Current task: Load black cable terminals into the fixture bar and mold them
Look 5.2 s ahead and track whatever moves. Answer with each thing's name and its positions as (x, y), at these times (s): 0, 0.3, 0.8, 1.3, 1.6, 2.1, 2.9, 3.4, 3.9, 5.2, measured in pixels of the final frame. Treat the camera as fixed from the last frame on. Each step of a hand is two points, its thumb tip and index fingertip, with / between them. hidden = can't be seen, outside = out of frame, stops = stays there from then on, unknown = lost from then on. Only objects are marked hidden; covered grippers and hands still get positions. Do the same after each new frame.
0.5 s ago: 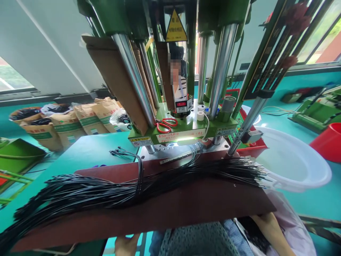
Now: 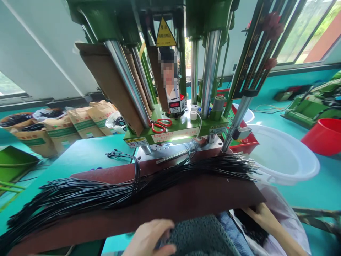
bunch of black cables with terminals: hidden hidden (204, 159) (204, 150) (205, 151) (221, 187) (227, 195) (254, 172) (271, 182) (238, 214)
right hand: (242, 203)/(240, 198) (251, 208)/(247, 195) (245, 221)/(236, 208) (207, 180)/(201, 168) (205, 179)/(201, 164) (226, 164)/(214, 165) (232, 163)/(221, 157) (251, 164)/(240, 159) (263, 177)/(255, 171) (234, 205)/(222, 200)

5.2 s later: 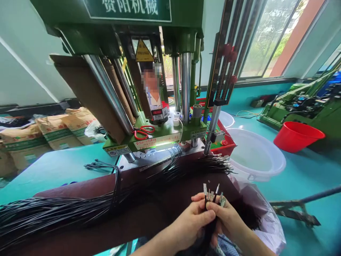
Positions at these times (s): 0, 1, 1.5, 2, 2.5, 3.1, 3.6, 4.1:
slotted metal fixture bar: (157, 163) (157, 163) (152, 162) (182, 172) (196, 171) stops
bunch of black cables with terminals: (212, 210) (175, 186) (174, 185) (184, 187) (198, 188) (193, 185) (194, 185) (184, 181)
left hand: (218, 213)/(220, 209) (179, 175)/(181, 182) (180, 176)/(179, 183) (190, 178)/(188, 183) (208, 186)/(202, 190) (198, 178)/(198, 184) (203, 184)/(199, 188) (190, 173)/(191, 179)
right hand: (208, 202)/(198, 200) (184, 156)/(180, 154) (181, 158)/(178, 157) (203, 180)/(196, 175) (208, 179)/(203, 172) stops

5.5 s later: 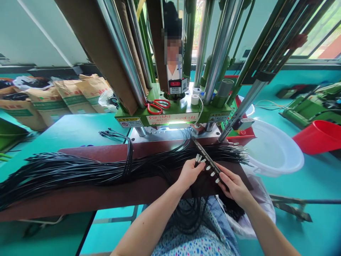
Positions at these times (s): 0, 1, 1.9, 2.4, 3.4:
slotted metal fixture bar: (210, 161) (207, 162) (204, 163) (201, 165) (221, 166)
bunch of black cables with terminals: (201, 174) (199, 177) (198, 181) (196, 183) (211, 183)
left hand: (206, 162)/(202, 169) (199, 159)/(196, 165) (193, 157)/(191, 171) (192, 159)/(186, 172) (191, 157)/(192, 160)
right hand: (219, 172)/(213, 163) (218, 173)/(211, 165) (217, 175)/(210, 166) (216, 178)/(208, 168) (239, 186)/(229, 172)

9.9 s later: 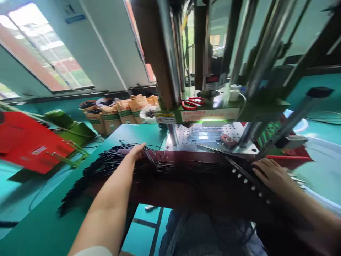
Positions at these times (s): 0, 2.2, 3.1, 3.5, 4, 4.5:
bunch of black cables with terminals: (242, 196) (216, 143) (216, 146) (215, 146) (219, 151) (218, 152)

